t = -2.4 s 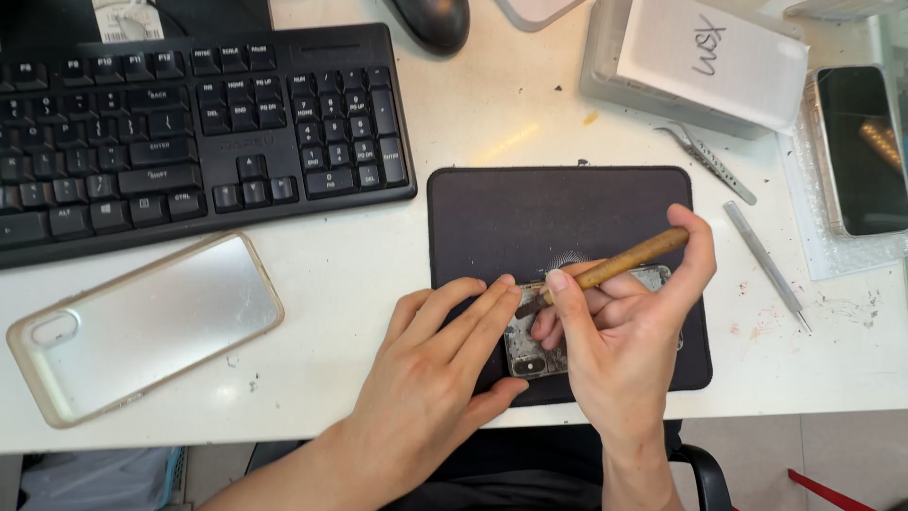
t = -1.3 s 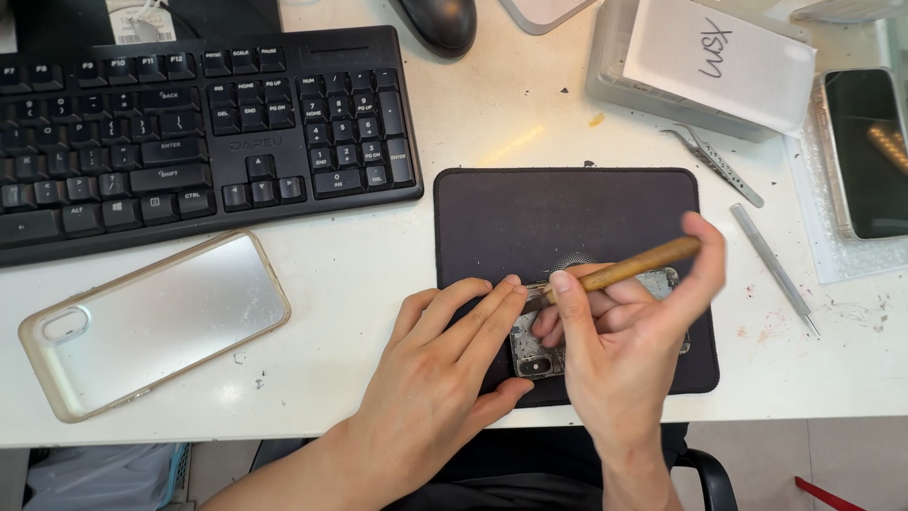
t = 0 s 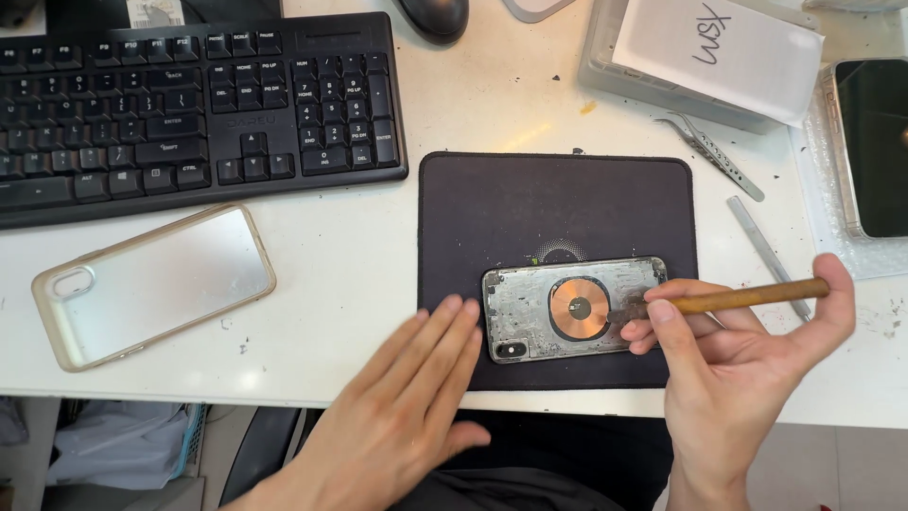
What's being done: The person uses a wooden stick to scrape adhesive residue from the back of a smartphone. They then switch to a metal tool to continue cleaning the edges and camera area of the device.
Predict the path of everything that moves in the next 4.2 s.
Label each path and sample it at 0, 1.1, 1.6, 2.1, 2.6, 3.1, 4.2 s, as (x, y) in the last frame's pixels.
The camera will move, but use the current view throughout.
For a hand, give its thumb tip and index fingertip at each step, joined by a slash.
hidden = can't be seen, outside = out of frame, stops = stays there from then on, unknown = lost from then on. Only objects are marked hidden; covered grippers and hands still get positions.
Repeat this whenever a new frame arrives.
wooden-handled scraper: (721, 299) (661, 291) (657, 285) (616, 309) (610, 307) (606, 310) (592, 325)
left hand: (491, 443)/(469, 337) (498, 369)/(486, 269) (500, 361)/(493, 282) (503, 367)/(486, 273) (499, 362)/(487, 274) (497, 367)/(486, 268) (503, 368)/(491, 260)
right hand: (662, 302)/(813, 254) (609, 293)/(774, 238) (669, 292)/(687, 266) (646, 330)/(609, 291) (637, 337)/(601, 288) (637, 341)/(590, 295) (626, 361)/(586, 305)

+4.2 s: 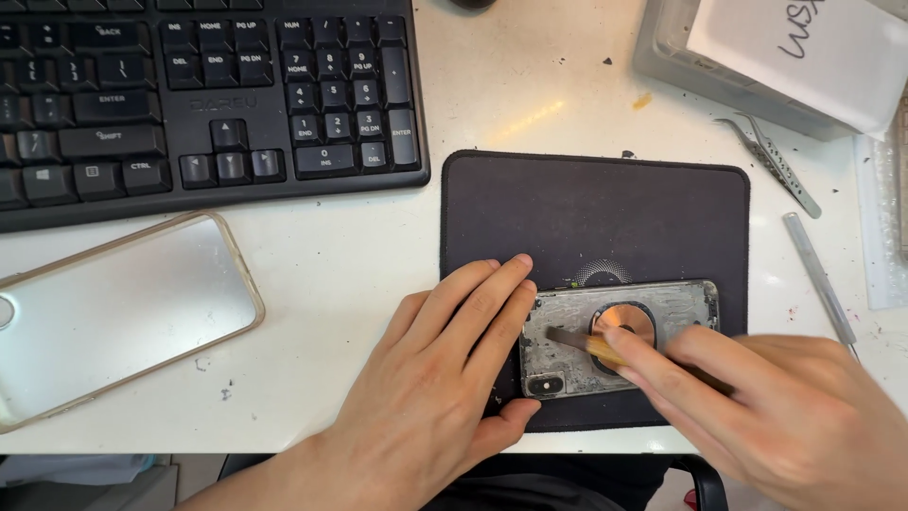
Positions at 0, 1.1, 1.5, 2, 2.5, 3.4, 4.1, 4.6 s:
wooden-handled scraper: (624, 355) (639, 352) (633, 346) (645, 358) (646, 352) (634, 344) (640, 328) (652, 319)
left hand: (530, 416)/(524, 288) (526, 417)/(522, 287) (525, 406)/(525, 287) (523, 404)/(521, 287) (527, 405)/(519, 281) (522, 410)/(523, 293) (547, 416)/(561, 291) (546, 414)/(535, 248)
right hand: (660, 398)/(622, 334) (678, 394)/(635, 331) (665, 392)/(634, 325) (660, 400)/(631, 332) (662, 384)/(630, 323) (662, 389)/(634, 327) (670, 369)/(625, 312) (679, 365)/(645, 302)

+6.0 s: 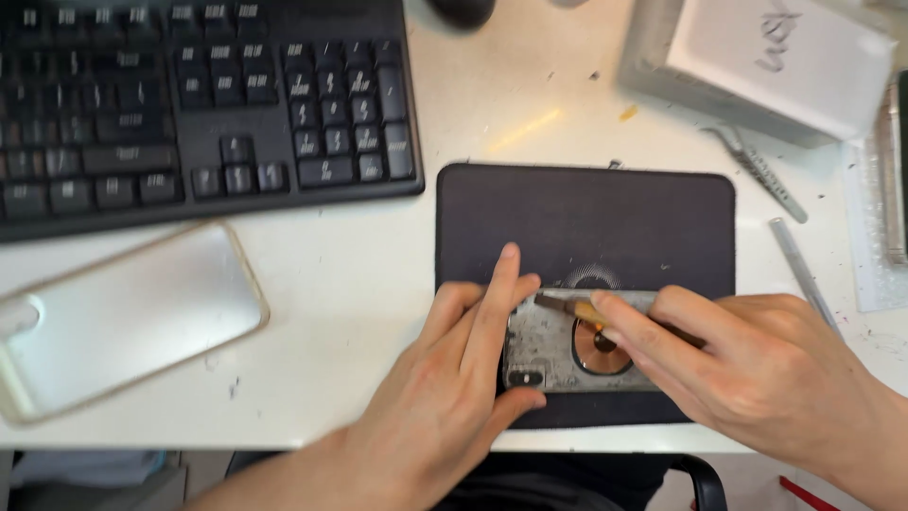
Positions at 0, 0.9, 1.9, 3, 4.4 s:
wooden-handled scraper: (610, 318) (594, 335) (592, 335) (592, 366) (638, 388)
right hand: (638, 357)/(596, 296) (632, 380)/(599, 321) (633, 379)/(601, 320) (653, 409)/(603, 346) (702, 434)/(644, 375)

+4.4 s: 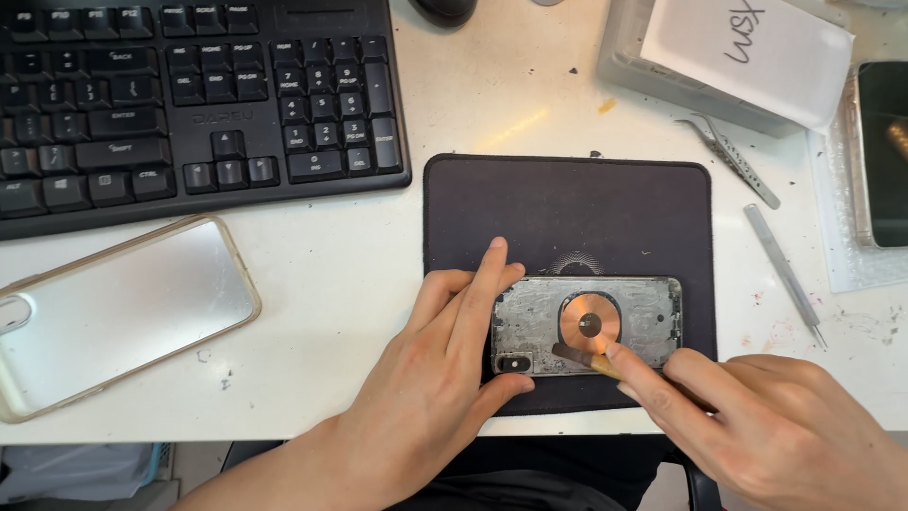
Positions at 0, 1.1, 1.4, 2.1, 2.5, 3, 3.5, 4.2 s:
wooden-handled scraper: (624, 373) (634, 388) (623, 386) (631, 392) (629, 390) (631, 390) (607, 396) (615, 388)
right hand: (686, 415)/(629, 360) (698, 433)/(645, 378) (679, 436)/(635, 373) (704, 446)/(644, 383) (691, 443)/(638, 373) (681, 432)/(634, 368) (687, 453)/(624, 381) (685, 447)/(622, 376)

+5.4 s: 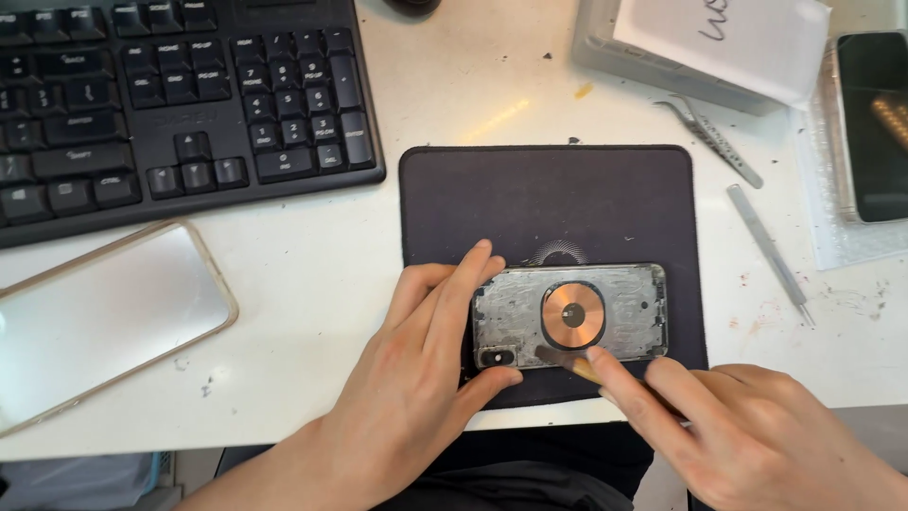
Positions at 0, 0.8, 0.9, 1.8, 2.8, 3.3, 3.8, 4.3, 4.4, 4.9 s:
wooden-handled scraper: (606, 379) (586, 377) (585, 373) (605, 382) (614, 381) (592, 375) (591, 377) (654, 376) stops
right hand: (688, 417)/(615, 364) (656, 412)/(596, 361) (650, 404)/(595, 355) (671, 436)/(616, 369) (670, 437)/(625, 367) (653, 430)/(603, 365) (656, 433)/(602, 364) (714, 403)/(660, 364) (716, 406)/(660, 365) (686, 410)/(653, 359)

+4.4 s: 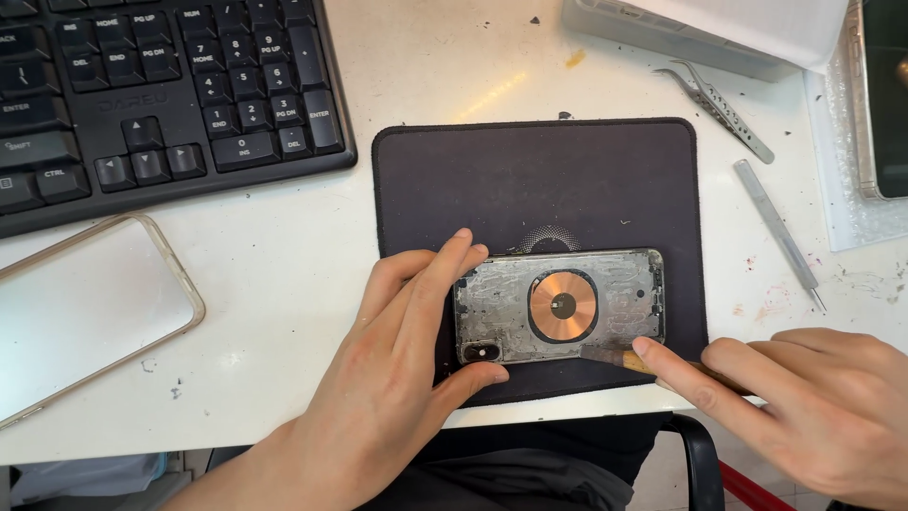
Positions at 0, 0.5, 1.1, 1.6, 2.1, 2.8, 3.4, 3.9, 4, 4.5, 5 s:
wooden-handled scraper: (654, 366) (653, 368) (666, 366) (631, 368) (665, 360) (662, 359) (658, 364) (637, 369) (639, 371) (656, 357) (638, 366)
left hand: (500, 384)/(463, 237) (503, 385)/(465, 240) (500, 383)/(460, 241) (497, 381)/(454, 232) (499, 379)/(458, 231) (493, 382)/(454, 231) (498, 374)/(456, 227) (497, 377)/(461, 229) (502, 375)/(460, 217) (495, 381)/(460, 231) (500, 378)/(455, 224)
right hand: (719, 400)/(659, 358) (686, 405)/(652, 352) (711, 410)/(668, 350) (703, 394)/(640, 348) (717, 383)/(662, 340) (721, 376)/(658, 339) (707, 390)/(656, 344) (723, 403)/(652, 356) (726, 407)/(657, 355) (734, 377)/(656, 341) (709, 374)/(640, 341)

